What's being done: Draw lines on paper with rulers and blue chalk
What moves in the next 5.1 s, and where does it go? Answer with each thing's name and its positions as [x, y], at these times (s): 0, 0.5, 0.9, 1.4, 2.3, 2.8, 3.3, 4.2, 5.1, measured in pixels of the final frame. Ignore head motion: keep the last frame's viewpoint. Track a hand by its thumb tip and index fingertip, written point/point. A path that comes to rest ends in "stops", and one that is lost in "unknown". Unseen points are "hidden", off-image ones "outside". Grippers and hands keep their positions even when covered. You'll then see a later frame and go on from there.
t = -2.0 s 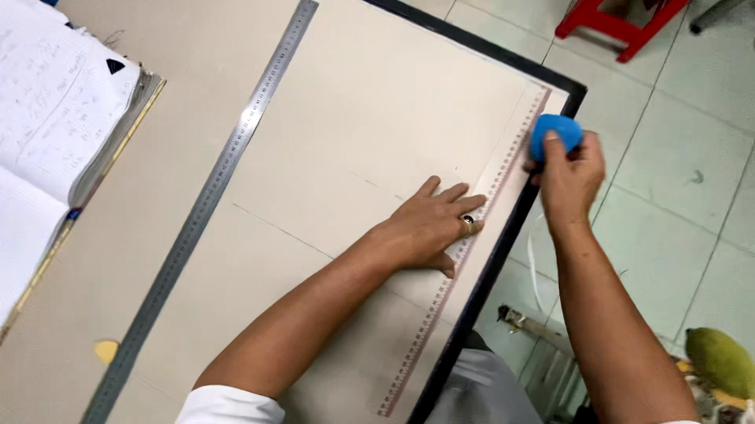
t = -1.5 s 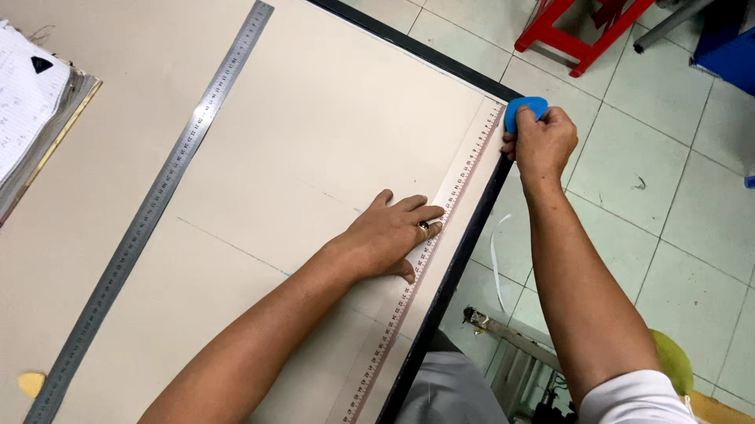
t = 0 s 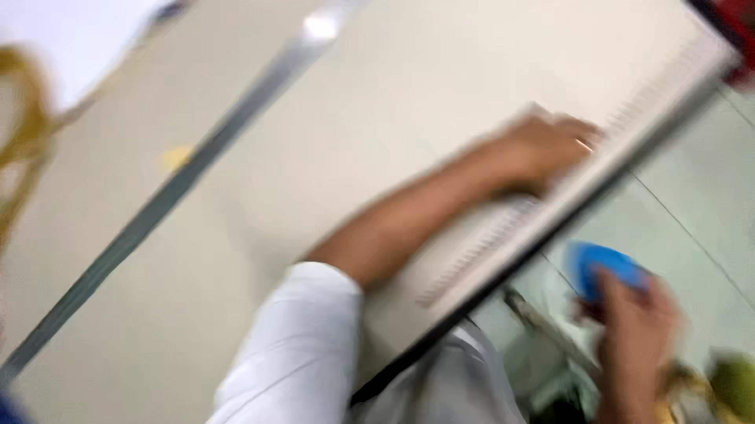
clear plastic ruler with red markings: [566, 174] [601, 292] [465, 220] [428, 262] [434, 272] [426, 268] [430, 268] [440, 259] [438, 263]
blue tailor's chalk: [604, 271] [707, 337] [550, 320] [455, 349] [500, 219] [503, 211] [502, 218] [517, 217] [525, 240]
left hand: [549, 181]/[582, 164] [618, 300]/[653, 286] [434, 266]/[451, 238] [395, 304]/[418, 268] [400, 308]/[425, 279] [397, 301]/[422, 280] [396, 301]/[422, 277] [402, 295]/[436, 266] [400, 295]/[439, 265]
right hand: [598, 269]/[605, 272] [695, 324]/[706, 317] [548, 322]/[551, 325] [453, 353]/[454, 351] [503, 223]/[513, 216] [500, 216]/[517, 218] [500, 220]/[517, 219] [516, 218]/[526, 228] [519, 242]/[530, 252]

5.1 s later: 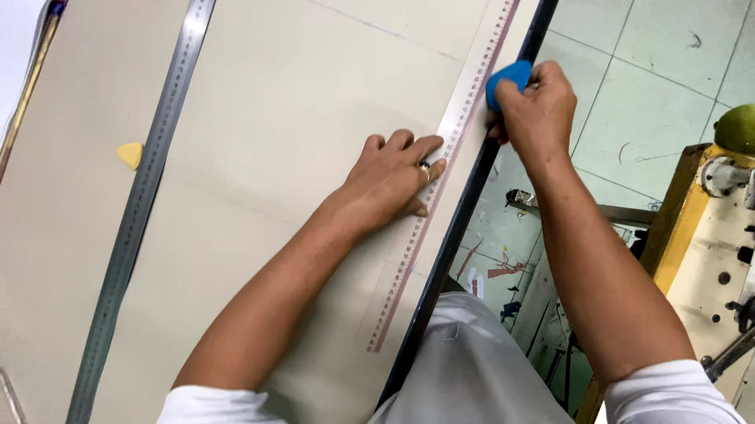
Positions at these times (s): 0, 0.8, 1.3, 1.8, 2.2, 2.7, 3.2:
clear plastic ruler with red markings: [440, 161] [433, 160] [417, 140] outside [391, 89] [383, 155] [427, 61]
blue tailor's chalk: [507, 85] [447, 316] [658, 124] outside outside outside outside
left hand: [421, 211]/[442, 164] [422, 188]/[431, 153] [419, 169]/[433, 133] [409, 31]/[404, 18] [414, 86]/[394, 69] [406, 137]/[368, 143] [439, 59]/[400, 44]
right hand: [503, 92]/[518, 92] [446, 315]/[462, 323] [644, 127]/[656, 128] unknown

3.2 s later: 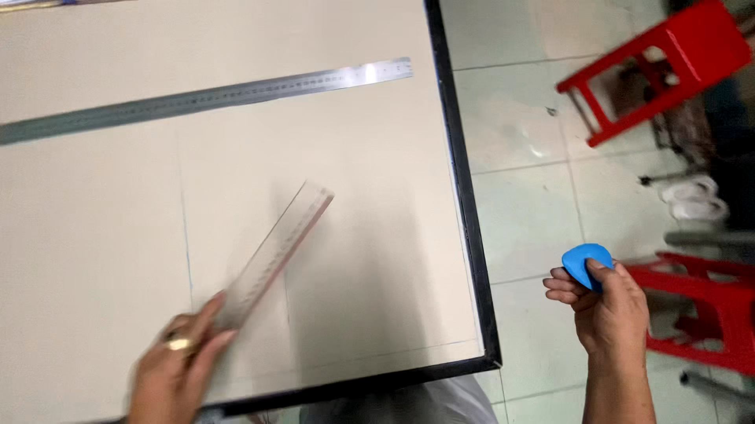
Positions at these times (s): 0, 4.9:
clear plastic ruler with red markings: [215, 330] [328, 239]
left hand: [229, 337]/[223, 294] [312, 211]/[313, 183]

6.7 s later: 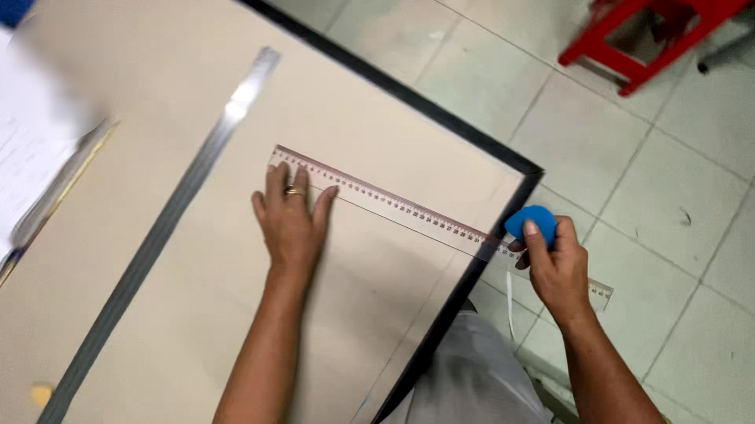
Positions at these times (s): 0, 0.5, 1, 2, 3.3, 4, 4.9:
clear plastic ruler with red markings: [432, 224] [497, 220] [513, 221] [516, 224] [480, 213] [468, 220] [465, 227]
blue tailor's chalk: [531, 225] [600, 226] [572, 209] [578, 209] [364, 131] [528, 224] [515, 225]
left hand: [333, 190]/[303, 172] [389, 180]/[366, 160] [392, 175]/[378, 159] [395, 176]/[382, 161] [394, 174]/[374, 164] [379, 175]/[352, 151] [372, 186]/[346, 166]
right hand: [531, 225]/[535, 230] [597, 224]/[599, 228] [570, 207]/[570, 211] [577, 208]/[578, 215] [378, 118]/[368, 120] [524, 232]/[524, 225] [513, 230]/[511, 223]

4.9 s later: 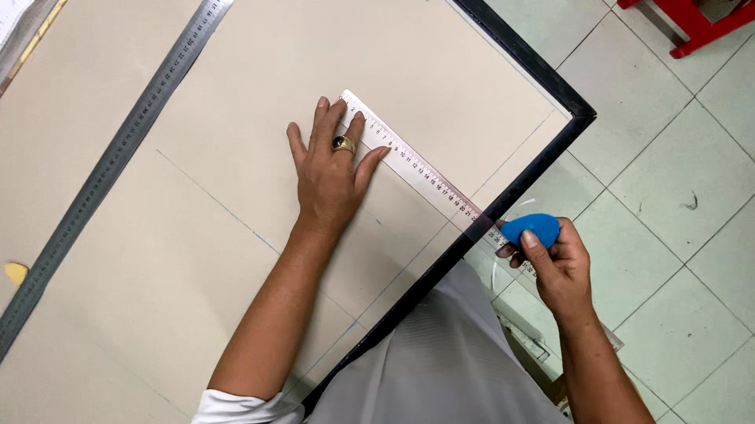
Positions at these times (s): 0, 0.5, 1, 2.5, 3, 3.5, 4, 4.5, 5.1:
clear plastic ruler with red markings: [475, 220] [478, 222] [476, 224] [465, 232] [361, 188] [319, 180] [308, 162] [301, 168] [307, 167]
blue tailor's chalk: [531, 231] [536, 235] [534, 234] [554, 246] [425, 114] [446, 65] [427, 47] [424, 53] [419, 61]
left hand: [385, 148]/[361, 117] [391, 155]/[365, 124] [390, 154]/[363, 124] [387, 159]/[359, 133] [355, 213]/[336, 191] [317, 208]/[292, 186] [310, 190]/[302, 171] [302, 194]/[297, 177] [341, 185]/[317, 167]
right hand: [527, 236]/[527, 227] [530, 238]/[531, 229] [529, 239]/[529, 230] [549, 239]/[547, 236] [428, 125]/[427, 107] [449, 75]/[432, 44] [425, 55]/[421, 33] [422, 59]/[424, 48] [416, 66]/[416, 50]

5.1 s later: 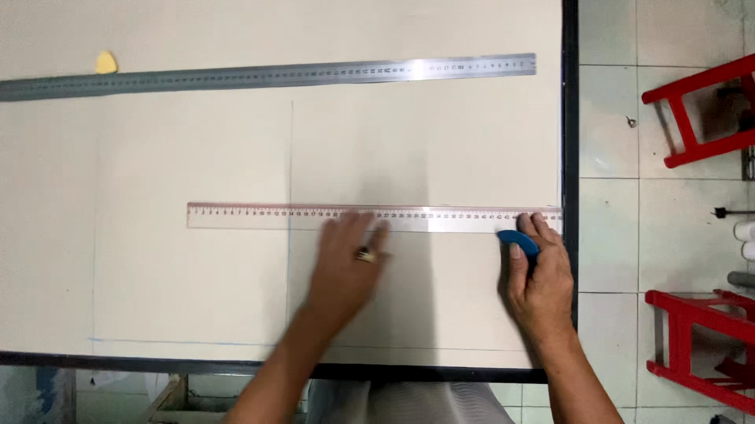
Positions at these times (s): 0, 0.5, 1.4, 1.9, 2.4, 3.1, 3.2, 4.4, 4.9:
clear plastic ruler with red markings: [377, 219] [369, 219] [370, 216] [371, 217] [373, 216] [372, 218] [374, 217] [381, 156] [378, 200]
blue tailor's chalk: [517, 243] [517, 243] [435, 193] [432, 195] [399, 195] [560, 203] [568, 203] [520, 306] [535, 308]
left hand: [384, 250]/[382, 224] [424, 268]/[403, 223] [451, 269]/[432, 218] [452, 270]/[433, 219] [450, 268]/[427, 228] [455, 270]/[438, 218] [455, 267]/[440, 218] [437, 149]/[427, 140] [447, 203]/[460, 179]
right hand: [512, 244]/[522, 234] [511, 244]/[519, 235] [432, 199]/[436, 192] [429, 198]/[431, 191] [396, 198]/[400, 191] [562, 208]/[570, 196] [574, 206]/[580, 195] [517, 314]/[514, 308] [530, 308]/[526, 312]

